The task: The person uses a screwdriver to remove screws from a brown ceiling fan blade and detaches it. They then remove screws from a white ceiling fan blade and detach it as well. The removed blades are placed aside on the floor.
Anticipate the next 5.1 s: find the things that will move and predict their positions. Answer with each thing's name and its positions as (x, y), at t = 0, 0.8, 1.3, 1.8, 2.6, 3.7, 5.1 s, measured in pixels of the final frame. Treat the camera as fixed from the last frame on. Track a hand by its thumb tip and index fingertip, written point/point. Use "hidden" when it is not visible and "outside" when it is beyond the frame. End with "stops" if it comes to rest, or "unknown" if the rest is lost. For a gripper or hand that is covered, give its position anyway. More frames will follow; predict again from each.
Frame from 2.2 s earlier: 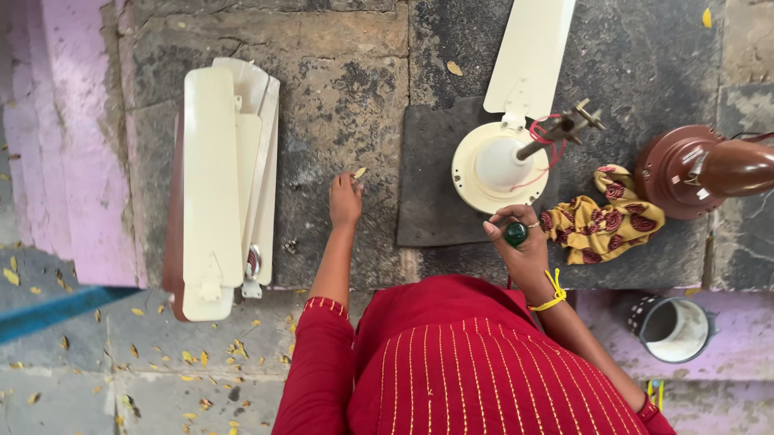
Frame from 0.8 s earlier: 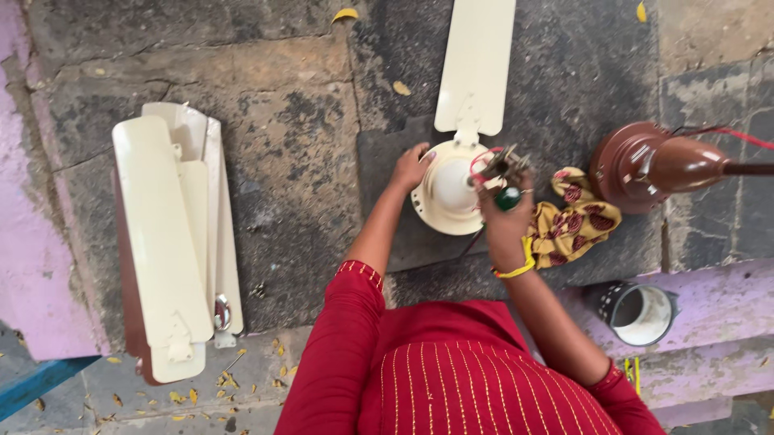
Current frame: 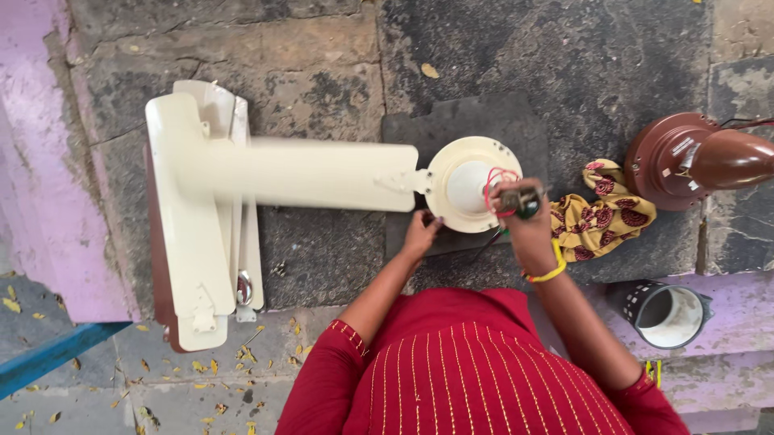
green-handled screwdriver: (524, 208) (522, 176) (550, 229) (522, 281) (483, 288) hidden (504, 286)
cream ceiling fan motor with attached blade: (473, 184) (477, 175) (479, 175) (478, 169) (478, 167) (477, 168) (477, 174)
left hand: (443, 217)/(434, 211) (425, 212)/(423, 199) (418, 228)/(404, 197) (435, 226)/(424, 196) (443, 240)/(448, 208) (447, 214)/(446, 215) (451, 226)/(453, 214)
right hand: (493, 204)/(508, 191) (495, 187)/(499, 168) (521, 224)/(540, 205) (581, 292)/(561, 287) (512, 325)/(513, 315) (428, 256)/(430, 249) (515, 312)/(504, 287)

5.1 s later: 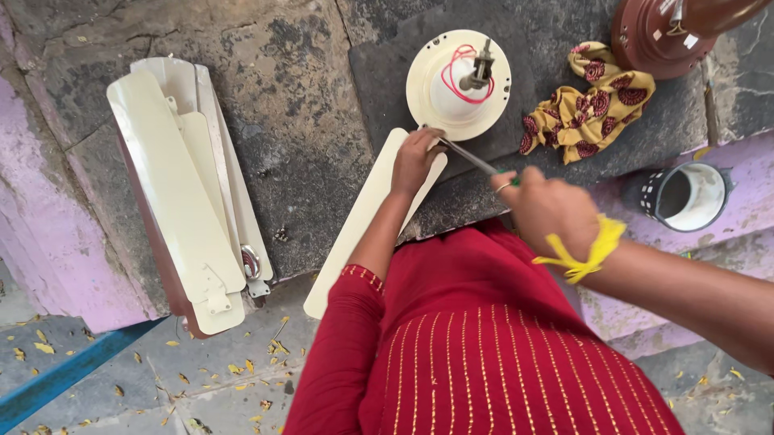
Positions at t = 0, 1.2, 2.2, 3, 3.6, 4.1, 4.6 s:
green-handled screwdriver: (505, 178) (491, 225) (452, 225) (472, 141) (473, 112) (457, 180) (443, 191)
left hand: (443, 149)/(441, 134) (441, 146)/(436, 142) (439, 152)/(438, 139) (432, 146)/(440, 135) (447, 152)/(426, 119) (442, 147)/(438, 140) (438, 144)/(435, 139)
right hand: (522, 200)/(506, 180) (461, 244)/(484, 224) (426, 226)/(441, 218) (449, 169)/(460, 149) (523, 101)/(520, 131) (468, 261)/(479, 252) (434, 276)/(454, 258)

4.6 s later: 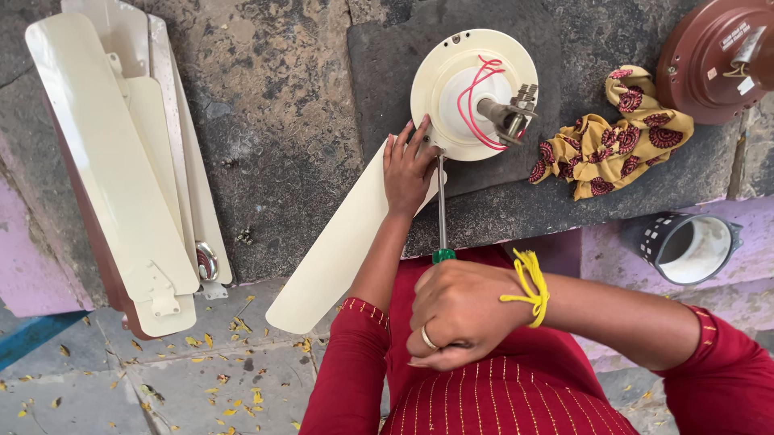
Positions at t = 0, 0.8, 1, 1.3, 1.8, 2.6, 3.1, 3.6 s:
green-handled screwdriver: (444, 254) (442, 261) (461, 243) (465, 255) (474, 259) (467, 260) (468, 249) (490, 199)
right hand: (419, 367)/(445, 343) (420, 366)/(432, 353) (446, 349)/(458, 334) (448, 365)/(452, 353) (455, 375)/(468, 360) (453, 381)/(464, 363) (460, 373)/(473, 352) (498, 270)/(525, 259)

